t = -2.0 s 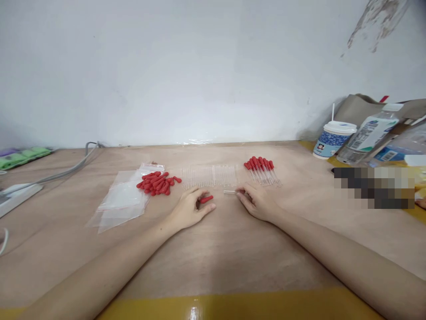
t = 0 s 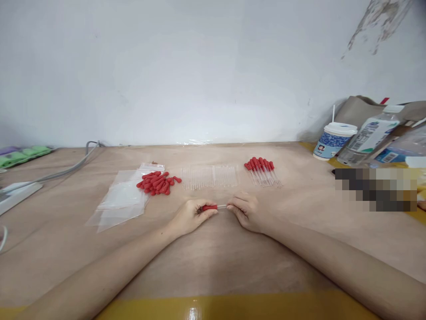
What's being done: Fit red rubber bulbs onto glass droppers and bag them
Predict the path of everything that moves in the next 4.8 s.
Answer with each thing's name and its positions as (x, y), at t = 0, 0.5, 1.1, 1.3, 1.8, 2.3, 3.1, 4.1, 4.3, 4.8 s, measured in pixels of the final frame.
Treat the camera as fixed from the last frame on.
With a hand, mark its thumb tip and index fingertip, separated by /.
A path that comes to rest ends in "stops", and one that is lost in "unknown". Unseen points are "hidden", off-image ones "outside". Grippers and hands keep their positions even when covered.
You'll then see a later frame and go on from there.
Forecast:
red rubber bulb: (210, 207) (210, 205) (245, 165) (245, 165) stops
clear glass dropper tube: (226, 206) (226, 206) (251, 175) (251, 175) (249, 176) stops
red rubber bulb: (177, 180) (177, 180) (177, 180) (177, 180) (177, 180) (183, 181) (194, 184) (210, 202) (212, 207) (209, 204)
clear glass dropper tube: hidden hidden hidden hidden hidden (241, 182) (236, 187) (226, 201) (227, 206) (226, 202)
left hand: (216, 211)/(217, 208) (215, 208)/(217, 204) (210, 204)/(212, 204) (210, 204)/(213, 204) (210, 204)/(212, 204) (183, 181)/(185, 182) (195, 187)/(199, 183) (213, 205)/(216, 205) (214, 209)/(219, 209) (214, 207)/(216, 204)
right hand: (231, 206)/(227, 209) (228, 208)/(229, 214) (248, 171)/(250, 177) (246, 169)/(250, 176) (240, 172)/(243, 175) (244, 183)/(242, 185) (244, 191)/(239, 192) (232, 203)/(228, 207) (232, 205)/(226, 208) (234, 205)/(227, 203)

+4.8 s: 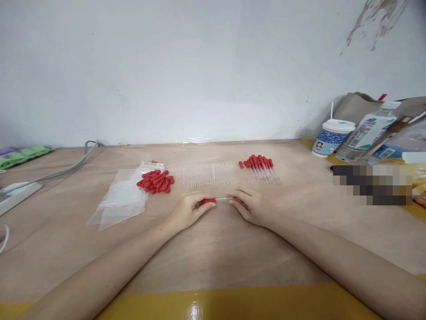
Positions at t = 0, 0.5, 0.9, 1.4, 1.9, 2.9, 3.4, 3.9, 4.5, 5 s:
red rubber bulb: (209, 201) (209, 205) (209, 206) (223, 179) (244, 162) hidden hidden hidden hidden hidden
clear glass dropper tube: (226, 199) (225, 204) (224, 205) (236, 186) (251, 172) hidden hidden hidden hidden hidden
red rubber bulb: hidden hidden hidden hidden hidden hidden hidden (204, 198) (210, 196) (213, 204)
clear glass dropper tube: hidden hidden hidden hidden hidden (234, 167) (235, 187) (233, 189) (226, 197) (227, 202)
left hand: (214, 205)/(216, 202) (214, 209)/(217, 207) (215, 208)/(218, 207) (208, 201)/(211, 189) (208, 201)/(209, 199) (176, 182)/(172, 182) (163, 183)/(162, 186) (206, 198)/(207, 195) (213, 200)/(216, 200) (214, 206)/(218, 208)
right hand: (234, 202)/(227, 200) (230, 205)/(226, 206) (227, 204)/(226, 210) (240, 188)/(238, 191) (245, 168)/(250, 174) (239, 171)/(241, 172) (242, 190)/(239, 189) (240, 193)/(236, 193) (232, 200)/(227, 202) (232, 202)/(226, 205)

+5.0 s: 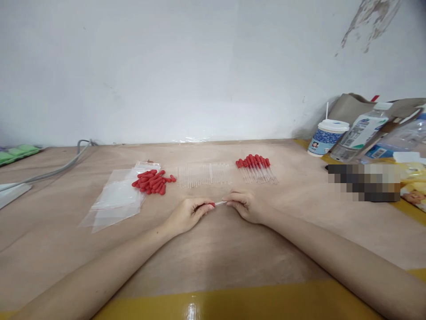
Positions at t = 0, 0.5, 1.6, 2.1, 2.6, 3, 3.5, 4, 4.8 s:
red rubber bulb: (210, 204) (207, 204) (207, 205) (207, 205) (243, 158) (242, 162) hidden hidden hidden
clear glass dropper tube: (224, 202) (223, 202) (223, 205) (222, 204) (250, 167) (249, 172) hidden hidden hidden
clear glass dropper tube: hidden hidden hidden hidden hidden hidden hidden (227, 168) (230, 184)
left hand: (211, 206)/(215, 208) (212, 207)/(214, 205) (212, 209)/(215, 205) (210, 206)/(214, 203) (207, 203)/(209, 200) (207, 204)/(210, 202) (207, 204)/(210, 202) (201, 196)/(201, 197) (174, 179)/(178, 179)
right hand: (229, 202)/(223, 205) (229, 203)/(223, 203) (227, 205)/(227, 211) (227, 206)/(226, 212) (248, 167)/(251, 174) (246, 170)/(251, 176) (231, 172)/(234, 173) (227, 169)/(230, 173) (238, 190)/(231, 188)

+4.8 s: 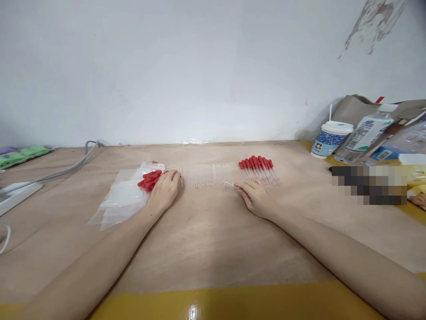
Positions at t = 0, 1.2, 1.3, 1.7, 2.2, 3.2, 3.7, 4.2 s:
red rubber bulb: hidden (209, 201) (209, 201) (211, 203) (212, 205) (210, 205) (211, 202) (254, 160)
clear glass dropper tube: (234, 185) (224, 201) (225, 201) (226, 202) (225, 202) (225, 204) (225, 203) (260, 169)
left hand: (179, 179)/(182, 179) (210, 201)/(214, 202) (211, 201)/(214, 203) (215, 207)/(218, 203) (214, 206)/(218, 207) (215, 208)/(217, 206) (212, 205)/(217, 196) (215, 220)/(222, 201)
right hand: (241, 191)/(235, 188) (232, 203)/(229, 203) (232, 203)/(228, 203) (232, 203)/(226, 203) (232, 202)/(225, 204) (230, 206)/(227, 208) (228, 204)/(226, 208) (255, 168)/(258, 176)

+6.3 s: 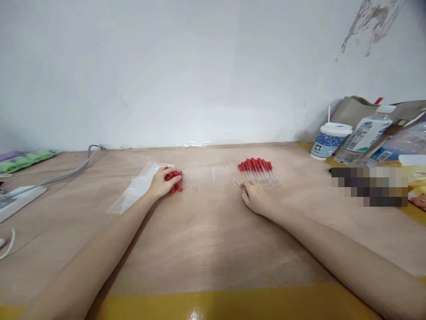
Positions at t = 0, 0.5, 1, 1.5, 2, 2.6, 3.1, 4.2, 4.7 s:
red rubber bulb: hidden hidden hidden hidden (202, 192) (205, 195) (207, 204) (206, 204) (223, 175)
clear glass dropper tube: (239, 185) (240, 185) (241, 183) (240, 184) (231, 189) (220, 198) (221, 203) (221, 204) (234, 185)
pile of red rubber bulbs: (172, 180) (181, 178) (177, 180) (171, 181) stops
left hand: (180, 176)/(180, 172) (187, 175)/(186, 171) (180, 170)/(174, 169) (192, 170)/(190, 169) (203, 194)/(205, 191) (208, 199)/(210, 194) (210, 207)/(214, 207) (213, 209)/(214, 206) (207, 203)/(208, 189)
right hand: (246, 192)/(242, 190) (246, 193)/(242, 191) (247, 187)/(243, 186) (244, 186)/(242, 188) (236, 192)/(234, 192) (226, 203)/(223, 202) (225, 204)/(222, 206) (221, 204)/(222, 210) (237, 186)/(237, 193)

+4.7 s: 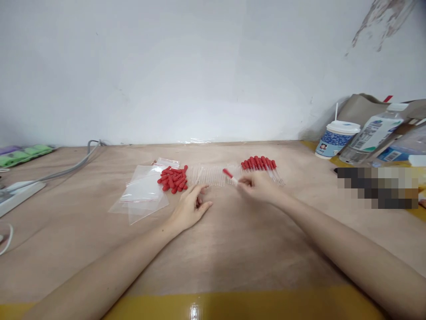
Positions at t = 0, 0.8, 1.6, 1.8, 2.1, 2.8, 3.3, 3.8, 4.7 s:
red rubber bulb: (228, 173) (272, 166) stops
clear glass dropper tube: (238, 183) hidden (280, 175) stops
red rubber bulb: hidden hidden hidden hidden (172, 181) (210, 200) (210, 196) (212, 198) (210, 195)
clear glass dropper tube: hidden hidden hidden (239, 169) (237, 184) (238, 187) (234, 190) (228, 198) (227, 195)
left hand: (210, 202)/(211, 187) (211, 202)/(212, 201) (208, 200)/(210, 198) (189, 183)/(188, 183) (178, 178)/(177, 181) (206, 199)/(206, 200) (213, 197)/(215, 196) (217, 201)/(219, 201) (214, 200)/(215, 197)
right hand: (240, 184)/(241, 191) (265, 168)/(270, 173) (243, 171)/(245, 174) (244, 172)/(246, 171) (245, 189)/(239, 187) (245, 192)/(240, 192) (240, 194)/(232, 191) (233, 200)/(224, 198) (235, 197)/(230, 196)

